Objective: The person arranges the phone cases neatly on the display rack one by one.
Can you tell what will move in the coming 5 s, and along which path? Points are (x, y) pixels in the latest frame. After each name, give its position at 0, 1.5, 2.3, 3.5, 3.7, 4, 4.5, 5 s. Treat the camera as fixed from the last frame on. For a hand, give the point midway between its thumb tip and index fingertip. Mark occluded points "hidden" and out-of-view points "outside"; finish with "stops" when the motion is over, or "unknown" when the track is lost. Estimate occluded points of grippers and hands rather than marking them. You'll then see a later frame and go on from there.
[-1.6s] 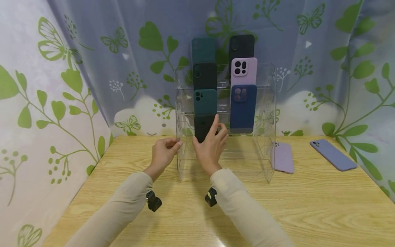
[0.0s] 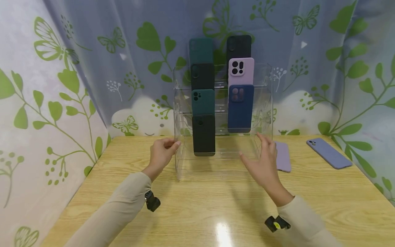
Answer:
lilac phone case with two lens holes: (282, 156) (280, 155) (284, 159) (286, 148) (290, 143) (295, 138) (285, 126) (260, 123)
right hand: (246, 141) (274, 145) (275, 156) (280, 141) (284, 136) (288, 130) (280, 119) (258, 117)

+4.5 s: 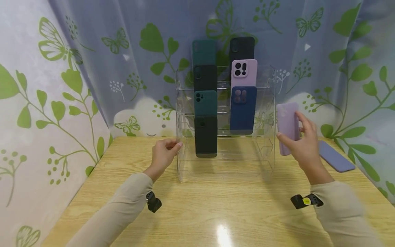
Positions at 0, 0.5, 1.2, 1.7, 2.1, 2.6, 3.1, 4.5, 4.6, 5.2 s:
lilac phone case with two lens holes: (288, 128) (263, 125) (245, 129) (243, 134) stops
right hand: (283, 121) (261, 119) (242, 125) (239, 130) (240, 132) (239, 132) (240, 132) (306, 132) (312, 134) (333, 151)

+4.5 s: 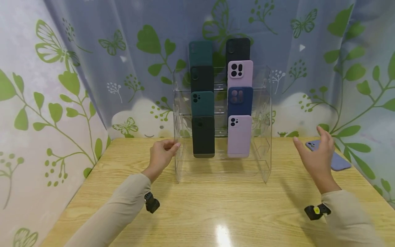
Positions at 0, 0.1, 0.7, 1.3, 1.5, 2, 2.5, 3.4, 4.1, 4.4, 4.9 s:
periwinkle blue phone case: (333, 158) (333, 158) (333, 158) (327, 153) (328, 154) (317, 159) (308, 165) (305, 165) (304, 161) (302, 155) (296, 142)
right hand: (302, 131) (308, 133) (329, 150) (319, 159) (318, 160) (309, 167) (301, 170) (293, 158) (293, 152) (292, 144) (288, 130)

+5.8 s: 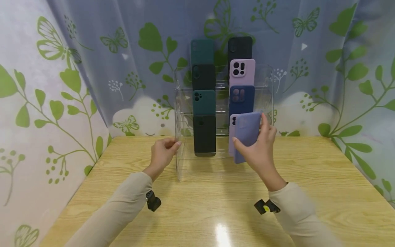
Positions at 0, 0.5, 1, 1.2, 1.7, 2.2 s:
periwinkle blue phone case: (246, 137) (215, 147) (207, 156) (206, 158) (205, 158) hidden
right hand: (246, 125) (216, 137) (207, 145) (207, 147) (205, 148) unknown

